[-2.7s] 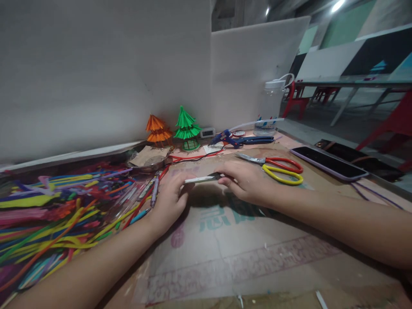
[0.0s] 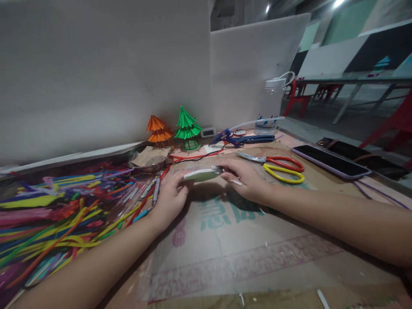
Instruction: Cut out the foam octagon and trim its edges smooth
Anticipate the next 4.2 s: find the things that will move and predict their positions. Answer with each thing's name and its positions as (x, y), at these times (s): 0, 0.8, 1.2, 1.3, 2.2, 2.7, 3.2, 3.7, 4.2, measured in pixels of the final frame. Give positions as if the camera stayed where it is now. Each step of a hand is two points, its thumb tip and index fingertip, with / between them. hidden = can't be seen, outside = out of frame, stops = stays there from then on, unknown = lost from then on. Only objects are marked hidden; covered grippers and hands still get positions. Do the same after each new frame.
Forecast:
green and white foam octagon: (202, 175) (201, 180) (201, 177) (201, 177) (201, 181) (203, 184) (202, 174) (200, 179) (203, 183)
small metal craft knife: (220, 170) (217, 178) (219, 174) (219, 174) (217, 178) (215, 182) (224, 162) (222, 167) (218, 171)
left hand: (191, 182)/(196, 176) (188, 186)/(198, 180) (189, 182)/(197, 178) (189, 182)/(197, 178) (187, 186)/(199, 180) (189, 188)/(201, 181) (195, 180)/(197, 175) (198, 184)/(198, 177) (198, 189)/(202, 182)
right hand: (220, 174)/(214, 168) (218, 181)/(213, 179) (219, 178)/(214, 174) (219, 178)/(213, 174) (218, 183)/(211, 179) (216, 188)/(211, 184) (221, 169)/(217, 162) (219, 173)/(212, 166) (217, 177)/(209, 170)

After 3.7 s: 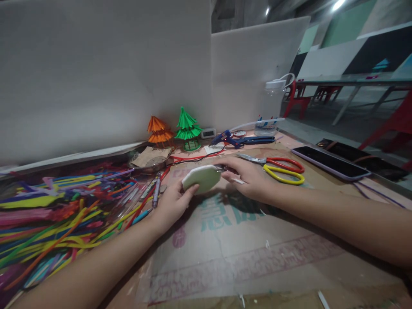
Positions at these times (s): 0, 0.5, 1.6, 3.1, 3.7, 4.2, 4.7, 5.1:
small metal craft knife: (222, 168) (219, 172) (216, 177) (212, 183) (224, 167) (218, 179) (217, 181) (216, 184)
left hand: (198, 184)/(199, 178) (198, 190)/(203, 183) (201, 193)/(202, 194) (200, 195)/(203, 196) (194, 184)/(198, 177) (192, 187)/(202, 181) stops
right hand: (220, 174)/(212, 167) (218, 178)/(210, 171) (217, 183)/(211, 177) (214, 188)/(210, 181) (223, 171)/(215, 165) (218, 184)/(212, 178) (217, 187)/(212, 181) (218, 187)/(212, 182)

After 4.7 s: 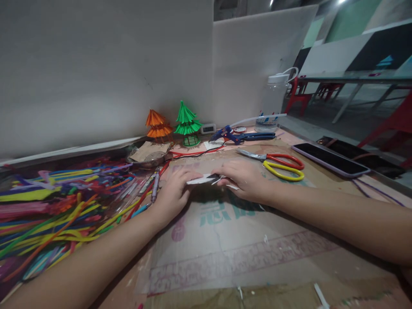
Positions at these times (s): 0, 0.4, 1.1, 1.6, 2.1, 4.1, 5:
green and white foam octagon: (201, 180) (200, 180) (202, 184) (201, 183) (191, 166) (198, 171) (185, 163)
small metal craft knife: (216, 177) (215, 179) (214, 182) (214, 184) (221, 184) hidden (233, 192)
scissors with red and yellow handles: (274, 162) (274, 162) (274, 162) (274, 162) (274, 162) hidden (259, 150)
left hand: (191, 183)/(202, 179) (193, 183)/(203, 179) (195, 186)/(206, 182) (193, 187)/(205, 181) (186, 173)/(191, 166) (193, 176)/(199, 172) (184, 166)/(184, 161)
right hand: (216, 182)/(212, 177) (218, 182)/(212, 177) (216, 188)/(211, 182) (216, 187)/(212, 183) (226, 172)/(219, 174) unknown

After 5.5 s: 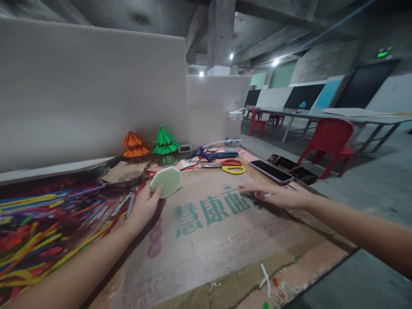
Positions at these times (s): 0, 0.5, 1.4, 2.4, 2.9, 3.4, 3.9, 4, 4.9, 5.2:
green and white foam octagon: (166, 182) (169, 185) (175, 190) (176, 192) (177, 194) (178, 194) (178, 194) (178, 194) (178, 196) (178, 188)
small metal craft knife: (260, 196) (222, 174) (192, 184) (192, 188) (190, 190) (191, 189) (191, 189) (191, 189) (189, 197) (197, 182)
right hand: (256, 196)/(243, 195) (210, 182)/(212, 184) (194, 187)/(190, 185) (193, 190)/(189, 190) (191, 194)/(188, 193) (192, 192)/(188, 191) (192, 193)/(188, 191) (192, 193)/(188, 191) (191, 197)/(187, 196) (193, 188)/(190, 184)

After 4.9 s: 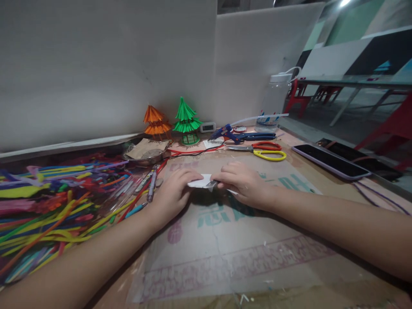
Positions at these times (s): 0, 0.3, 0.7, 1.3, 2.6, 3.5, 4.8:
green and white foam octagon: (200, 181) (201, 172) (201, 177) stops
small metal craft knife: (214, 184) (225, 167) (226, 171) (221, 163) (221, 170) (222, 168) (222, 173)
left hand: (189, 185)/(202, 180) (194, 179)/(198, 172) (198, 179)/(197, 174) (197, 181)/(196, 177) (195, 185)/(198, 180) (195, 185)/(197, 180) (195, 182)/(201, 182)
right hand: (217, 185)/(211, 183) (219, 174)/(215, 168) (220, 174)/(219, 174) (221, 167)/(213, 162) (221, 174)/(215, 171) (223, 174)/(215, 168) (221, 179)/(215, 174)

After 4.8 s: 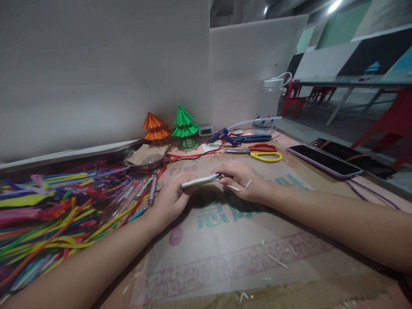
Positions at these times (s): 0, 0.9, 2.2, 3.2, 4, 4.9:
small metal craft knife: (220, 175) (222, 173) (216, 179) (221, 164) (216, 181) (216, 179)
left hand: (194, 185)/(200, 185) (194, 185)/(198, 181) (199, 192)/(201, 194) (196, 184)/(196, 175) (194, 186)/(201, 184) (195, 186)/(202, 184)
right hand: (219, 182)/(213, 177) (222, 179)/(214, 174) (216, 187)/(209, 179) (221, 168)/(214, 164) (215, 187)/(210, 180) (217, 184)/(210, 180)

